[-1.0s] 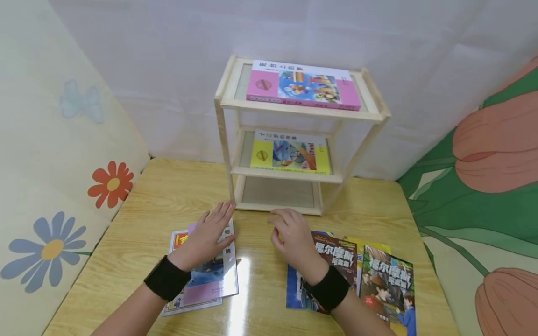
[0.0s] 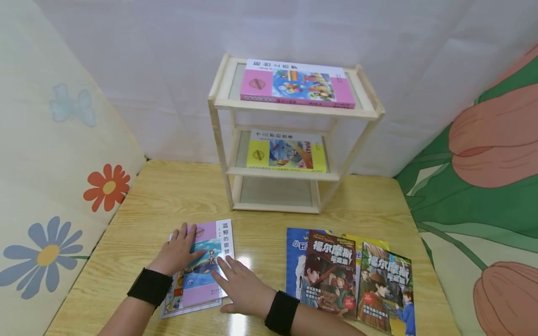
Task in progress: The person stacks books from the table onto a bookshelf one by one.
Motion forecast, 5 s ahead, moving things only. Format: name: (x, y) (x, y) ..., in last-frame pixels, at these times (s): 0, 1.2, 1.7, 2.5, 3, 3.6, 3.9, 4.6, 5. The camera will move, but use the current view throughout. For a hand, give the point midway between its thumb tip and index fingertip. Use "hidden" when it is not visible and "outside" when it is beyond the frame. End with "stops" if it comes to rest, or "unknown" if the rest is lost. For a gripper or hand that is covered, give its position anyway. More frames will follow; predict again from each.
purple and white book with sea picture: (207, 264) (231, 260) (239, 255) (239, 254) (240, 250) (241, 248) (242, 247) (250, 240) (256, 229)
left hand: (191, 241) (203, 258) (203, 263) (206, 266) (215, 256) (223, 257) (222, 255) (229, 243) (234, 230)
right hand: (207, 294) (240, 273) (244, 278) (248, 271) (249, 267) (253, 258) (256, 254) (269, 237) (276, 228)

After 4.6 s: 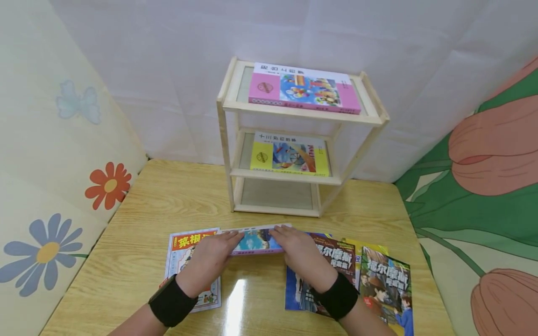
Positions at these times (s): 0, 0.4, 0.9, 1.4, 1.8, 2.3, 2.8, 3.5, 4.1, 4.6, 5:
purple and white book with sea picture: (254, 241) (261, 231) (276, 210) (286, 192) (291, 187) (290, 180) (290, 178) (290, 174) (290, 165) (290, 159) (290, 155)
left hand: (231, 243) (237, 231) (253, 210) (264, 194) (266, 190) (268, 181) (268, 179) (274, 184) (275, 176) (275, 169) (275, 165)
right hand: (271, 239) (278, 229) (293, 214) (310, 199) (311, 194) (310, 185) (306, 183) (296, 189) (296, 177) (296, 171) (295, 166)

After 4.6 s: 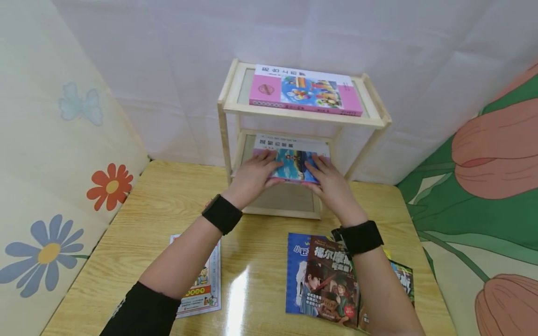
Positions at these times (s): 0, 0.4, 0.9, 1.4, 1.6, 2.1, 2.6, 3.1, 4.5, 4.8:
light blue comic book with red title banner: (193, 274) (193, 274) (193, 274) (193, 274) (193, 274) (193, 274) (193, 274) (193, 274) (198, 275) (212, 275)
left hand: (276, 171) (276, 166) (276, 163) (276, 162) (275, 162) (276, 162) (275, 165) (266, 188) (188, 244) (188, 244)

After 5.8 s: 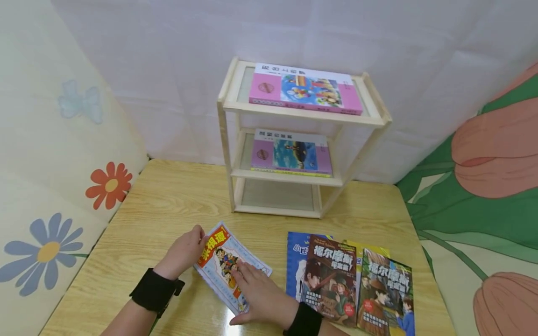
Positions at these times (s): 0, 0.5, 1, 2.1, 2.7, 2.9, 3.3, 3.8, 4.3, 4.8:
light blue comic book with red title banner: (230, 269) (236, 257) (243, 256) (246, 252) (254, 235) (258, 233) (268, 218) (281, 200) (289, 177) (288, 171)
left hand: (196, 241) (199, 237) (219, 265) (222, 255) (233, 236) (235, 234) (244, 220) (257, 205) (266, 182) (268, 175)
right hand: (222, 298) (238, 274) (251, 264) (260, 258) (273, 240) (276, 236) (286, 221) (302, 209) (306, 186) (305, 181)

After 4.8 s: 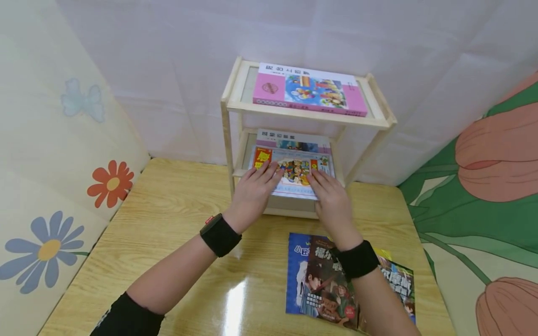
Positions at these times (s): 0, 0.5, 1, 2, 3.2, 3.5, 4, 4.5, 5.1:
light blue comic book with red title banner: (292, 173) (292, 169) (292, 164) (292, 152) (292, 149) stops
left hand: (270, 175) (278, 183) (277, 176) (278, 162) (278, 159) (278, 158) (277, 159) (274, 162) (283, 230)
right hand: (308, 182) (299, 186) (298, 179) (298, 164) (298, 162) (299, 161) (299, 162) (305, 180) (318, 233)

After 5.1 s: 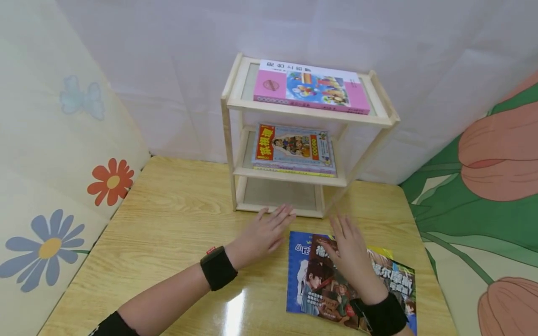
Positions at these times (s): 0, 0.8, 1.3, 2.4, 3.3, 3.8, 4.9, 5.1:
dark red-brown detective book: (333, 280) (331, 278) (326, 276) (314, 278) (304, 267) (293, 262) (288, 255) (290, 248)
left hand: (284, 229) (288, 268) (287, 265) (288, 264) (275, 257) (261, 263) (268, 257) (270, 249)
right hand: (319, 232) (307, 267) (296, 271) (291, 282) (295, 278) (301, 278) (308, 261) (310, 253)

